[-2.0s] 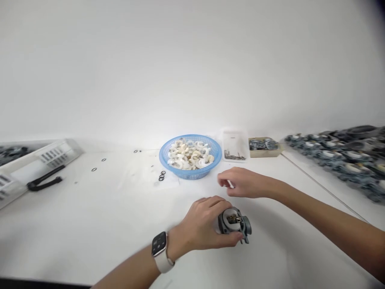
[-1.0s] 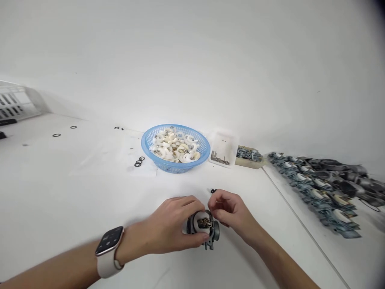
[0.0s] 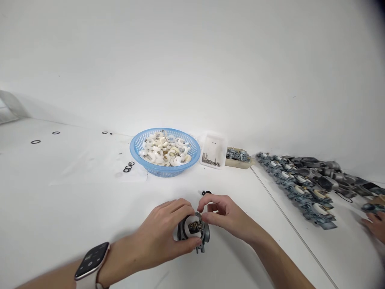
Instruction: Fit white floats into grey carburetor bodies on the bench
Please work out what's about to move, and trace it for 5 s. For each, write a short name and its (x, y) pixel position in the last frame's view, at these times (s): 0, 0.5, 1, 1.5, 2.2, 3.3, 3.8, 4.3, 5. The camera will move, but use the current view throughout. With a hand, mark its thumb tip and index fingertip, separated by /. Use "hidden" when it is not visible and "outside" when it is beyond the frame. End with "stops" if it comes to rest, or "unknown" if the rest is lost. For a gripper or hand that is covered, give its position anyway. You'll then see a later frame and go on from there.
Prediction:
grey carburetor body with white float: (194, 230) (197, 232) (196, 232) (194, 230) (192, 233) hidden hidden (341, 217) hidden
thin metal pin: (200, 215) (204, 221) (204, 224) (202, 223) hidden hidden hidden hidden hidden
left hand: (195, 236)/(197, 221) (198, 239)/(194, 218) (198, 239)/(194, 215) (196, 233)/(196, 223) (194, 225)/(192, 208) (188, 231)/(194, 209) (187, 239)/(196, 213) (190, 236)/(198, 213) (192, 220)/(185, 211)
right hand: (203, 216)/(201, 215) (208, 247)/(202, 219) (208, 247)/(200, 222) (204, 235)/(199, 224) (206, 258)/(192, 209) unknown

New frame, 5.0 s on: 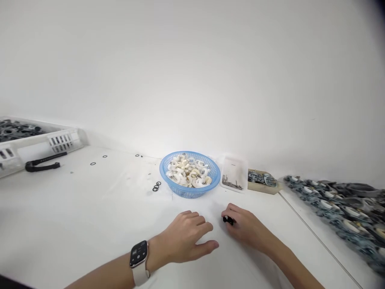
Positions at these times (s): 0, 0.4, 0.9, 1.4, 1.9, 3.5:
small black round part: (229, 220) (214, 238) (213, 232) (210, 232) (209, 235) hidden
left hand: (216, 245)/(208, 236) (212, 241)/(206, 235) (212, 248)/(207, 234) (212, 242)/(201, 235) (213, 248)/(202, 237) (215, 260)/(208, 242)
right hand: (232, 222)/(224, 223) (215, 240)/(208, 242) (214, 233)/(211, 235) (211, 231)/(210, 232) (212, 232)/(210, 233) (146, 278)/(137, 254)

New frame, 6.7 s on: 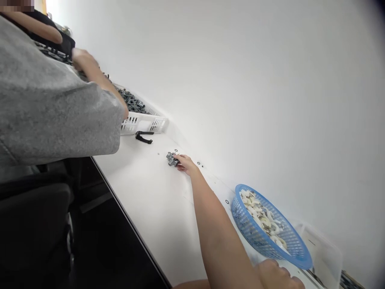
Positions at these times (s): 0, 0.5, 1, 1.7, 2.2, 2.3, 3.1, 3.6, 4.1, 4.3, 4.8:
grey carburetor body: (173, 159) (169, 159) (171, 155) outside outside outside outside outside outside outside outside
white plastic float: hidden hidden hidden hidden hidden hidden hidden hidden (296, 229) (328, 270) outside
right hand: (174, 157)/(175, 157) (169, 156)/(171, 154) (170, 154)/(175, 151) outside outside outside outside/(333, 270) (276, 228)/(266, 221) (298, 235)/(289, 228) (340, 270)/(321, 259) outside

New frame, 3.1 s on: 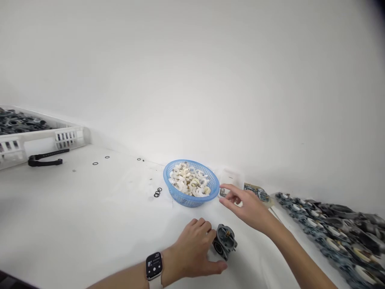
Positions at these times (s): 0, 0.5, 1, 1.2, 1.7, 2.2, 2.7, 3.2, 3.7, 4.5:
grey carburetor body: (225, 241) (224, 226) (222, 234) (218, 246) (217, 248) (219, 249) (219, 248) (219, 248) (218, 247) (221, 249)
white plastic float: hidden hidden (205, 173) (211, 190) (220, 240) (216, 242) stops
thin metal pin: hidden hidden hidden hidden hidden hidden hidden (224, 188) (227, 200) (227, 236)
left hand: (225, 268)/(213, 243) (213, 229)/(209, 228) (214, 246)/(207, 233) (212, 267)/(206, 240) (215, 263)/(211, 239) (218, 251)/(214, 240) (219, 254)/(216, 238) (221, 257)/(217, 238) (217, 252)/(217, 238) (218, 249)/(219, 241)
right hand: (220, 197)/(217, 188) (201, 180)/(195, 178) (205, 177)/(202, 175) (214, 186)/(210, 185) (222, 233)/(217, 228) (232, 202)/(228, 200) (220, 192)/(221, 190) (221, 190)/(223, 189) (230, 206)/(227, 204) (228, 231)/(226, 232)

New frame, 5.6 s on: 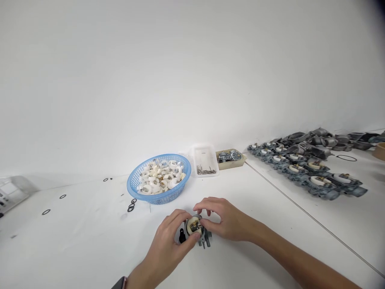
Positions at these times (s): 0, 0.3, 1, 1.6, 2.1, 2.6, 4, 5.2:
grey carburetor body: (197, 230) (197, 229) (197, 229) (198, 229) (199, 229) (365, 201) outside hidden
white plastic float: (193, 226) (194, 225) (194, 225) (194, 225) (196, 226) (357, 195) hidden hidden
left hand: (194, 230)/(195, 224) (195, 231)/(195, 223) (196, 230)/(195, 223) (195, 230)/(194, 221) (184, 222)/(187, 218) (196, 254)/(194, 232) (202, 259)/(202, 238) (188, 234)/(184, 226)
right hand: (203, 220)/(194, 215) (206, 229)/(194, 214) (206, 228)/(193, 221) (207, 229)/(192, 219) (204, 246)/(190, 214) (348, 202)/(348, 185) (364, 184)/(370, 180) outside

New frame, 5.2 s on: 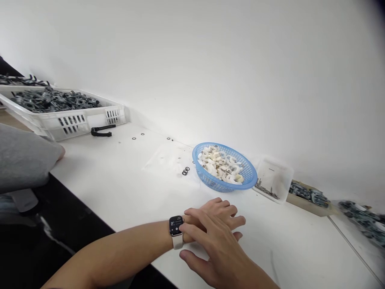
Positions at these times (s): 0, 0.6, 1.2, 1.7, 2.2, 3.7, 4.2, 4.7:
small black round part: (230, 236) (230, 236) (230, 236) (230, 236) (234, 238) (248, 225) (251, 229) (252, 230)
left hand: (239, 237)/(238, 228) (242, 238)/(237, 224) (242, 240)/(237, 225) (237, 226)/(237, 217) (227, 210)/(231, 210) (252, 224)/(246, 227) (251, 228)/(247, 231) (251, 231)/(247, 231)
right hand: (184, 254)/(179, 232) (181, 260)/(179, 224) (182, 260)/(178, 224) (231, 214)/(223, 197) (238, 241)/(230, 235) (248, 229)/(240, 226) (247, 233)/(246, 238) (247, 234)/(248, 239)

